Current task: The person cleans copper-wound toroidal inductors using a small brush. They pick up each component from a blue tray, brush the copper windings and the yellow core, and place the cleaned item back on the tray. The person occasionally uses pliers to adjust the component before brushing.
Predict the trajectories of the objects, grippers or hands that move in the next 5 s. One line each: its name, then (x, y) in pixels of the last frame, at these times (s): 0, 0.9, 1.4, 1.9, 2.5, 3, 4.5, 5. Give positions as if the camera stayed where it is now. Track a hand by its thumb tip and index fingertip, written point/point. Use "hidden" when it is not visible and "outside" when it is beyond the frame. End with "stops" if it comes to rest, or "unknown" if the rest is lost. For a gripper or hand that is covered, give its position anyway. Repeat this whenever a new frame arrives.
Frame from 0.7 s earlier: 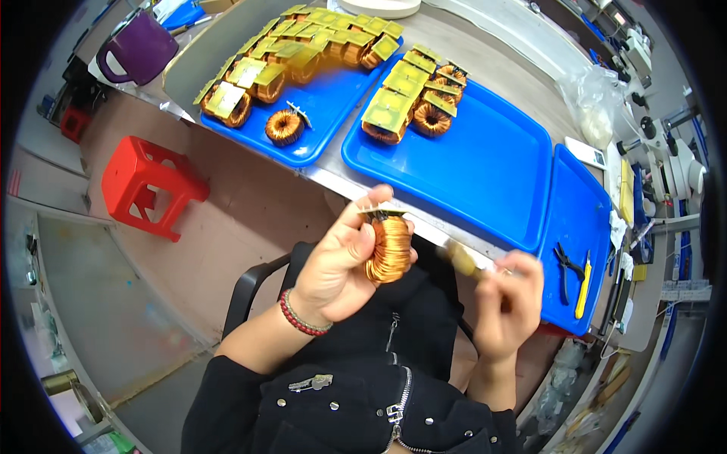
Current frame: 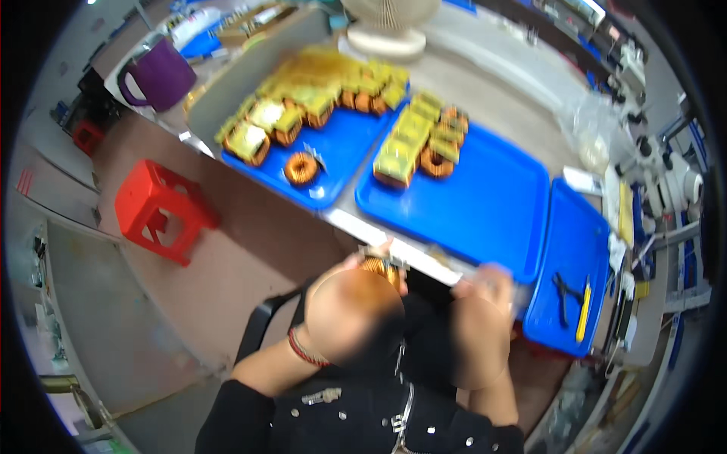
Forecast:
copper toroidal inductor with yellow base: (379, 274) (389, 280) (394, 288) (398, 302) (393, 296) (388, 290) (366, 309) (366, 306)
small yellow-handled brush: (466, 276) (489, 285) (483, 286) (448, 291) (450, 278) (501, 269) (400, 329) (403, 315)
left hand: (348, 256)/(391, 244) (352, 255)/(395, 228) (359, 264)/(398, 236) (371, 285)/(403, 252) (364, 272)/(401, 250) (355, 263)/(399, 245) (360, 289)/(378, 294) (361, 292)/(382, 297)
right hand: (467, 285)/(465, 284) (489, 296)/(497, 289) (441, 314)/(463, 291) (419, 308)/(440, 300) (443, 297)/(461, 282) (503, 283)/(511, 288) (399, 332)/(406, 329) (403, 316)/(407, 314)

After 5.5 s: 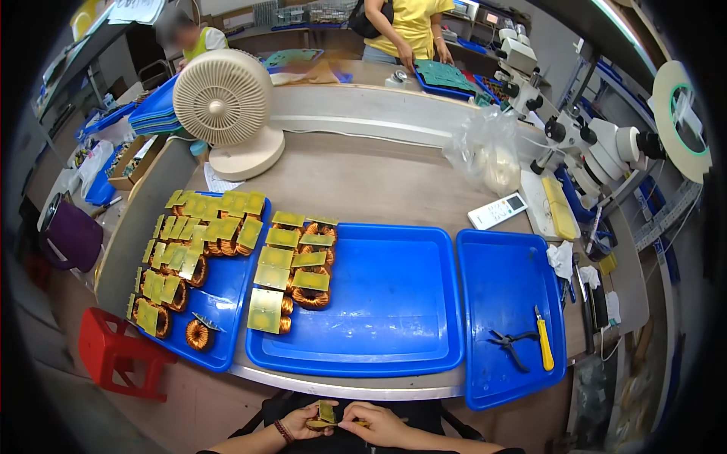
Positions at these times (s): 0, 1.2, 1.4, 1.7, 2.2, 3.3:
copper toroidal inductor with yellow base: (323, 415) (327, 420) (326, 418) (327, 420) (329, 421) (340, 426)
small yellow-handled brush: (345, 423) (349, 439) (346, 440) (348, 441) (345, 443) (342, 445)
left hand: (311, 406)/(336, 404) (316, 408)/(341, 401) (317, 408)/(341, 400) (317, 410)/(339, 405) (321, 407)/(340, 403) (331, 415)/(340, 413)
right hand: (343, 425)/(347, 423) (345, 441)/(347, 435) (342, 442)/(345, 437) (342, 443)/(347, 438) (339, 445)/(343, 441) (349, 446)/(351, 443)

